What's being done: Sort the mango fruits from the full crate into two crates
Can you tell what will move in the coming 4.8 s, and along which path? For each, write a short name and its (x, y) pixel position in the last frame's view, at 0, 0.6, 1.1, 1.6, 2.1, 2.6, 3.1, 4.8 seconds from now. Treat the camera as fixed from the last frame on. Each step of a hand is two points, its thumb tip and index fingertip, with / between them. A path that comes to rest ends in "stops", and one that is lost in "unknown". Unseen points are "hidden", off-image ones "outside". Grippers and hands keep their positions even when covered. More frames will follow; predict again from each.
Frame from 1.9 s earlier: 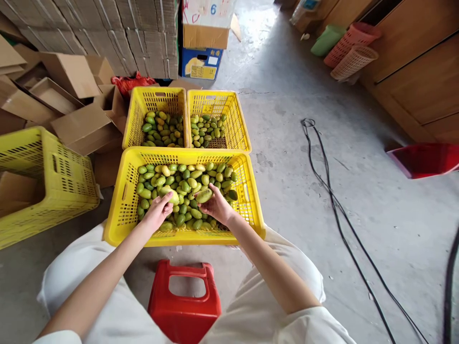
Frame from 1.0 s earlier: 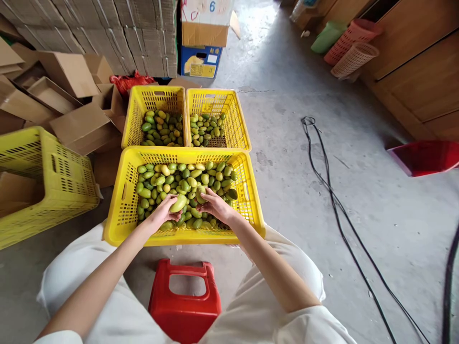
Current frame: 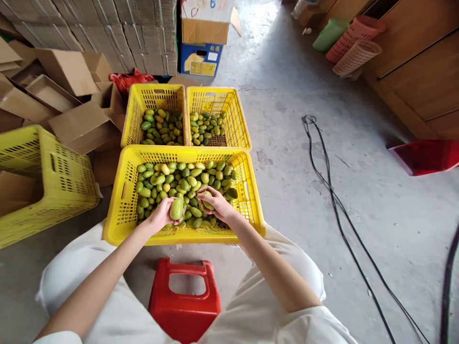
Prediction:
small olive-green mango: (207, 201) (201, 193) (199, 195) (206, 196) (204, 194) (203, 192) (203, 194) (213, 129)
left hand: (179, 197)/(181, 202) (190, 207)/(188, 203) (187, 203)/(179, 201) (186, 196)/(179, 203) (175, 195)/(180, 192) (181, 197)/(177, 195) (181, 194)/(178, 198) (178, 197)/(178, 202)
right hand: (195, 195)/(200, 193) (196, 191)/(204, 189) (198, 192)/(199, 187) (203, 185)/(204, 192) (203, 190)/(202, 184) (195, 195)/(201, 190) (191, 197)/(200, 192) (219, 137)/(212, 140)

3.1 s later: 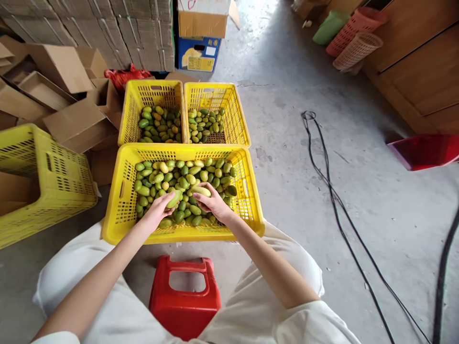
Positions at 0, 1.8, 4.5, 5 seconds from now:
small olive-green mango: (202, 192) (211, 126) hidden hidden
left hand: (179, 192)/(176, 196) (176, 196)/(176, 201) (167, 218)/(165, 214) (165, 222)/(164, 217)
right hand: (189, 195)/(199, 190) (217, 134)/(210, 137) (198, 216)/(196, 222) (229, 184)/(224, 183)

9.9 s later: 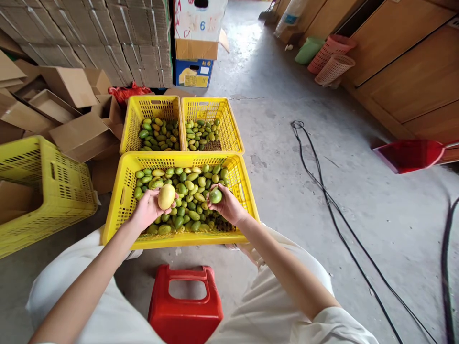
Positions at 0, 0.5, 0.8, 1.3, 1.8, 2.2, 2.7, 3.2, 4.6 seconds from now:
dark green mango: (216, 196) (219, 192) (213, 187) (224, 194) (220, 197) (214, 191) (211, 194) (214, 195) (219, 188)
left hand: (164, 189)/(168, 189) (176, 199)/(174, 187) (173, 202)/(180, 189) (169, 193)/(172, 193) (157, 184)/(166, 188) (171, 190)/(171, 181) (177, 196)/(175, 186) (169, 184)/(174, 187) (157, 179)/(165, 182)
right hand: (213, 182)/(212, 189) (217, 183)/(211, 181) (215, 187)/(213, 179) (221, 178)/(215, 189) (215, 186)/(218, 187) (213, 188)/(210, 183) (214, 186)/(209, 189) (212, 195)/(208, 184) (214, 180)/(212, 179)

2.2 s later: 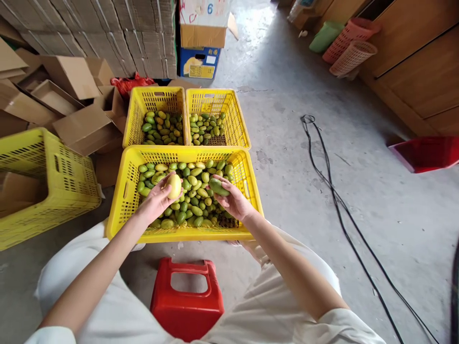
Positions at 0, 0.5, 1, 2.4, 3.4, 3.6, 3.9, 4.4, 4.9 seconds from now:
pale yellow mango: (174, 186) (177, 191) (171, 192) (162, 187) (161, 186) (163, 187) (165, 185) stops
dark green mango: (219, 187) (215, 190) (219, 191) (224, 184) (231, 183) (223, 182) (211, 179) (209, 182) (210, 178)
left hand: (174, 186)/(174, 176) (180, 191)/(178, 181) (172, 179)/(177, 182) (160, 174)/(168, 177) (159, 169)/(165, 175) (164, 168)/(167, 176) (167, 176)/(167, 176) (167, 171)/(165, 175) (171, 175)/(166, 177)
right hand: (218, 184)/(215, 179) (219, 182)/(214, 185) (217, 191)/(212, 179) (219, 176)/(217, 175) (227, 165)/(229, 176) unknown

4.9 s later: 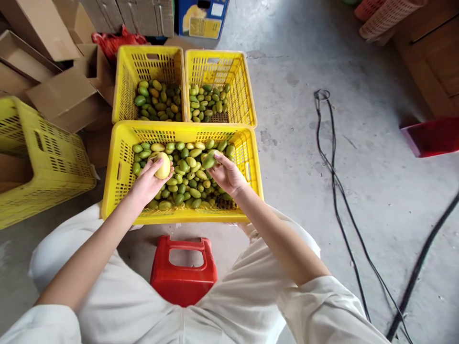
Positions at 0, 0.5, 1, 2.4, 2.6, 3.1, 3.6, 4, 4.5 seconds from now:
pale yellow mango: (161, 165) (164, 167) (165, 165) (165, 167) (167, 165) (172, 171) (167, 171) (171, 170) (165, 171)
dark green mango: (210, 160) (218, 163) (214, 162) (219, 161) (217, 159) (218, 160) (218, 156) stops
left hand: (166, 156)/(161, 158) (160, 152)/(169, 162) (162, 149)/(168, 157) (163, 149)/(170, 162) (171, 156)/(166, 159) (172, 159)/(173, 161) (165, 159)/(176, 164) (170, 155)/(169, 162) (169, 154)/(168, 163)
right hand: (212, 154)/(218, 153) (211, 156)/(215, 155) (213, 147)/(207, 153) (214, 144)/(214, 155) (215, 145)/(213, 150) (216, 145)/(212, 150) (219, 145)/(217, 146) (216, 142)/(217, 149) (221, 148)/(215, 144)

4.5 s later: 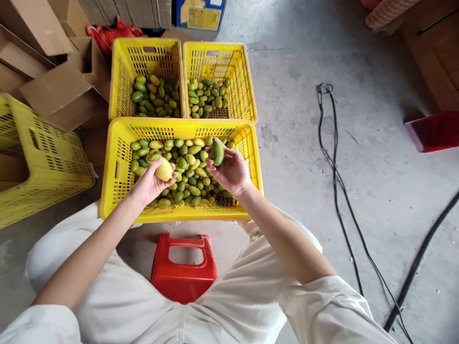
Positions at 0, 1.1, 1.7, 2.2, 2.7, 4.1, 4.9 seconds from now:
pale yellow mango: (163, 169) (170, 169) (160, 168) (160, 171) (173, 170) (167, 171) (164, 163)
dark green mango: (217, 152) (222, 158) (214, 153) (219, 163) (206, 158) (208, 166) (211, 155)
left hand: (166, 152)/(166, 161) (168, 154)/(169, 158) (157, 145)/(162, 161) (156, 160)/(164, 163) (175, 169)/(168, 164) (167, 156)/(165, 162) (166, 157)/(165, 157)
right hand: (220, 145)/(214, 141) (222, 145)/(221, 146) (213, 143)/(213, 151) (213, 146)/(214, 148) (204, 156)/(203, 150) (200, 157)/(201, 153) (211, 147)/(207, 148)

